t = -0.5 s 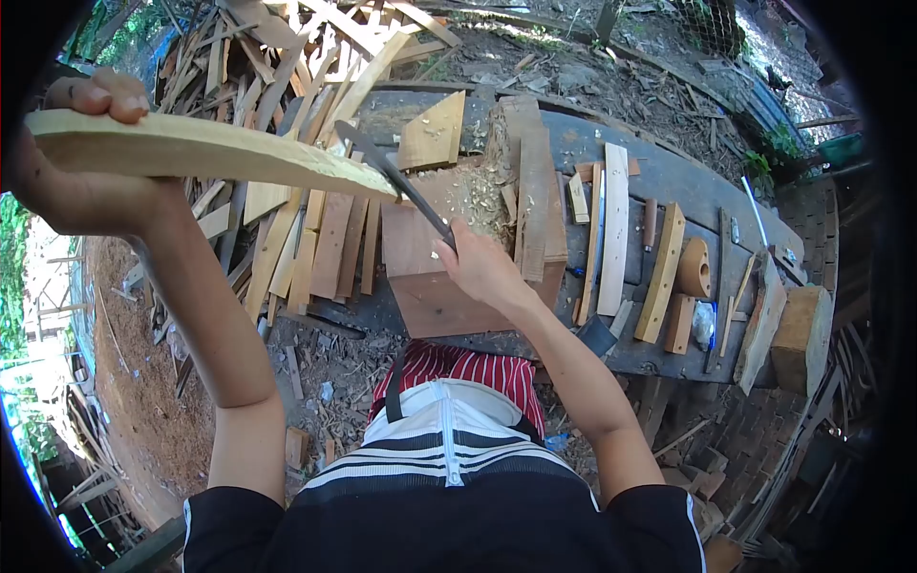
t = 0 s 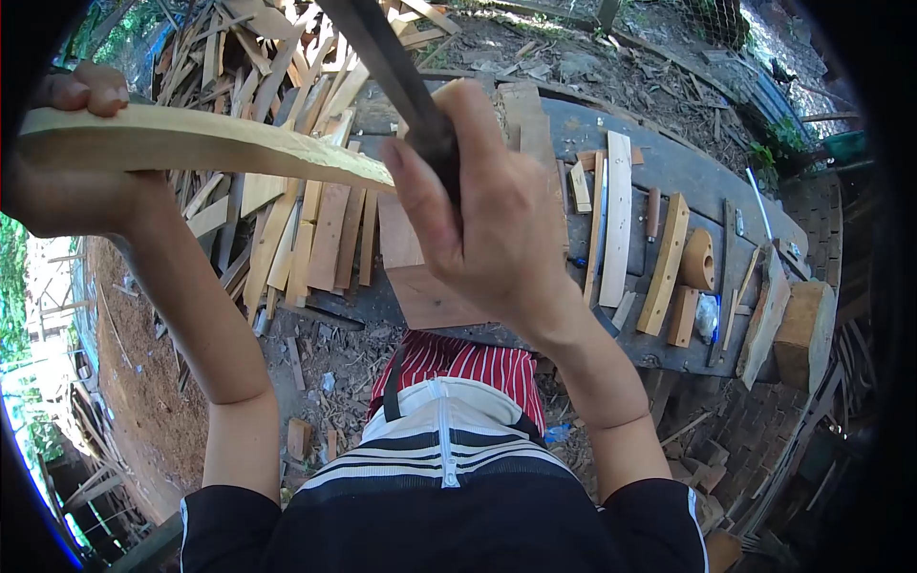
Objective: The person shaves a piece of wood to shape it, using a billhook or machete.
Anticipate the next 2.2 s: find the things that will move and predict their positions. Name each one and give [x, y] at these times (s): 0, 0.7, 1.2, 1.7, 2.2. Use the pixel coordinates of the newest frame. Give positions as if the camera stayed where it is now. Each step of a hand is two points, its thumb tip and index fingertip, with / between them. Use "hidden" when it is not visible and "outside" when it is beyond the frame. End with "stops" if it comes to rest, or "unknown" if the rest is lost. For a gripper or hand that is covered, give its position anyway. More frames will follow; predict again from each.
long pale wooden piece: [215, 142] [222, 157] [202, 150] [214, 142] [172, 146]
billhook with curved dark blade: [401, 83] [403, 92] [417, 187] [396, 157] [415, 181]
right hand: [391, 176]/[427, 166] [405, 174]/[434, 168] [438, 222]/[444, 243] [420, 210]/[441, 199] [443, 215]/[444, 242]

